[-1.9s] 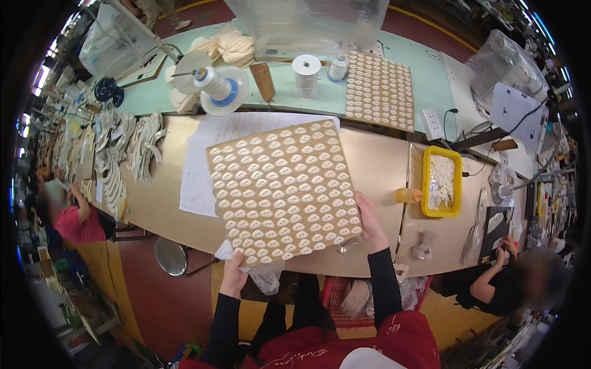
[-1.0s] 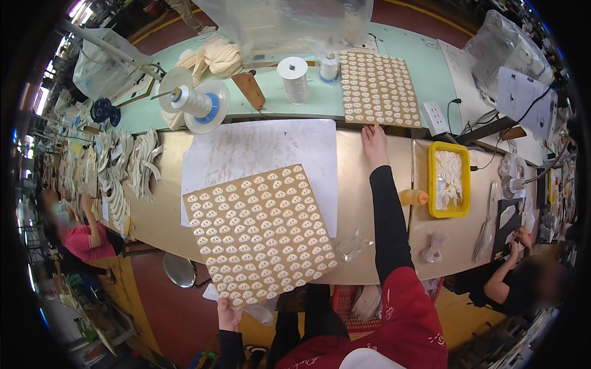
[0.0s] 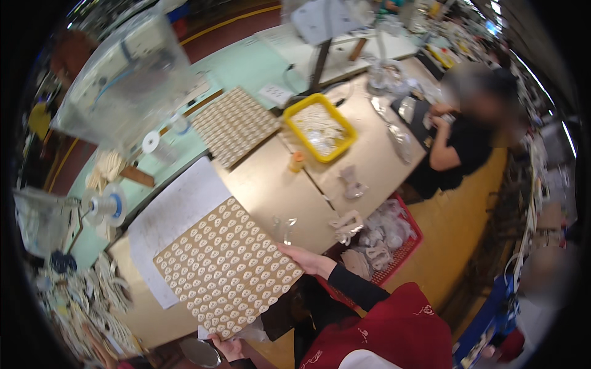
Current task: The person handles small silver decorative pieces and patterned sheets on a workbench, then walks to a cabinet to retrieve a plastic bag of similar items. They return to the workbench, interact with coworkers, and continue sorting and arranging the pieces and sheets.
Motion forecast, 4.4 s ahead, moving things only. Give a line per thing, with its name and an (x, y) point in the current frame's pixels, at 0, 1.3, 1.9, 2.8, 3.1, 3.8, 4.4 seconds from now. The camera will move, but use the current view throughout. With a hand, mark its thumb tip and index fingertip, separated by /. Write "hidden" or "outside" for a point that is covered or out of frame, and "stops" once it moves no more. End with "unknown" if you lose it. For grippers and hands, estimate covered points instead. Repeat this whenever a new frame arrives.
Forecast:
cardboard sheet with white pieces: (228, 268) (224, 261) (214, 265) (204, 294) (200, 292) (212, 312) (400, 295)
second cardboard sheet with white pieces: (235, 126) (235, 126) (235, 126) (233, 118) (240, 119) (374, 280) (472, 328)
left hand: (206, 334)/(210, 316) (176, 334)/(185, 302) (186, 336)/(191, 302) (185, 351)/(185, 324) (180, 344)/(183, 317) (163, 337)/(179, 314) (345, 326)/(364, 297)
right hand: (278, 246)/(267, 248) (300, 232)/(280, 240) (259, 192)/(251, 205) (254, 132)/(253, 132) (261, 137)/(259, 133) (391, 299)/(391, 291) (453, 346)/(455, 341)

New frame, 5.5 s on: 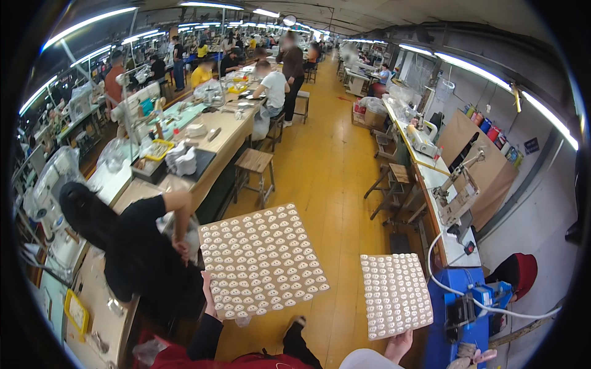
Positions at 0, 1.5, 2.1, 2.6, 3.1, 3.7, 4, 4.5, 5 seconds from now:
cardboard sheet with white pieces: (261, 260) (315, 92) (308, 81) (301, 77) (296, 76) hidden hidden hidden hidden
second cardboard sheet with white pieces: (396, 294) (356, 91) (347, 80) (326, 73) (318, 71) hidden hidden hidden hidden
clear plastic bag with white label: (243, 320) (323, 107) (317, 92) (312, 87) (308, 85) (316, 81) (325, 85) (336, 100) (345, 118)
left hand: (203, 269)/(227, 263) (304, 94)/(308, 97) (302, 82)/(302, 85) (298, 79)/(297, 82) (296, 78)/(294, 80) (311, 79)/(309, 80) (320, 83)/(319, 84) (334, 100)/(333, 100) (353, 122)/(350, 122)
right hand: (410, 328)/(410, 319) (372, 104)/(369, 104) (361, 90)/(360, 90) (339, 77)/(337, 78) (329, 74)/(327, 75) (319, 67)/(314, 68) (316, 81)/(314, 83) (306, 95)/(305, 97) (320, 119)/(322, 124)

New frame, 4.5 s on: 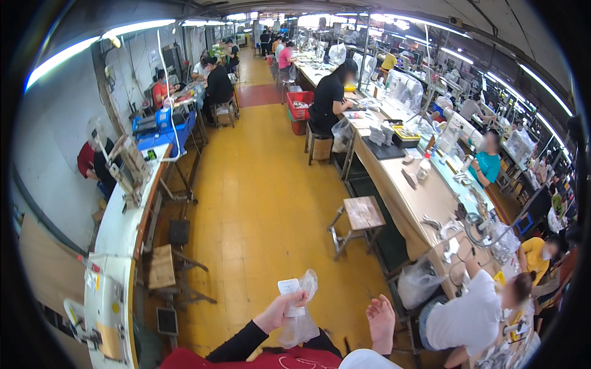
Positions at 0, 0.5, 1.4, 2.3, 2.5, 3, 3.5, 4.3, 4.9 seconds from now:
clear plastic bag with white label: (297, 312) (257, 194) (261, 108) (270, 87) (274, 91) (278, 94) stops
left hand: (301, 292)/(306, 298) (243, 178)/(249, 181) (261, 102)/(262, 105) (271, 84)/(270, 86) (275, 87)/(273, 90) (280, 92)/(277, 96) stops
right hand: (385, 303)/(381, 297) (298, 173)/(293, 172) (263, 106)/(263, 107) (312, 77)/(314, 78) (331, 83)/(332, 84) (346, 99)/(348, 102) stops

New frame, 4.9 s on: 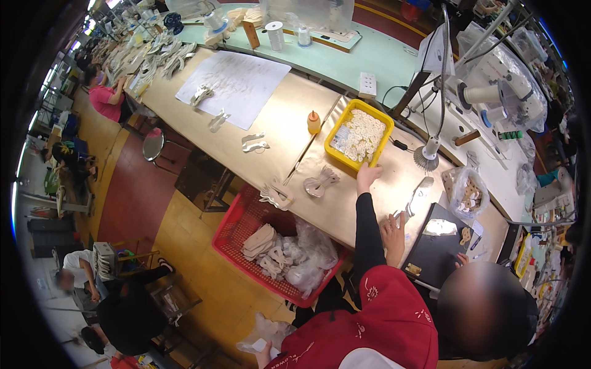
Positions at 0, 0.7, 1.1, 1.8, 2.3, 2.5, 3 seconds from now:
clear plastic bag with white label: (266, 336) (257, 320) (257, 319) (371, 344) (422, 344) (439, 347) (461, 355)
yellow tray of small white pieces: (359, 135) (356, 205) (344, 342) outside outside outside hidden
second yellow tray of white pieces: (357, 140) (356, 212) (342, 350) outside outside outside hidden
left hand: (268, 336)/(266, 336) (259, 322)/(257, 319) (266, 320)/(264, 313) (373, 344)/(371, 336) (416, 353)/(418, 344) (435, 357)/(436, 345) (460, 360)/(458, 354)
right hand: (372, 163)/(377, 165) (362, 240)/(363, 232) (346, 351)/(349, 343) outside outside outside outside

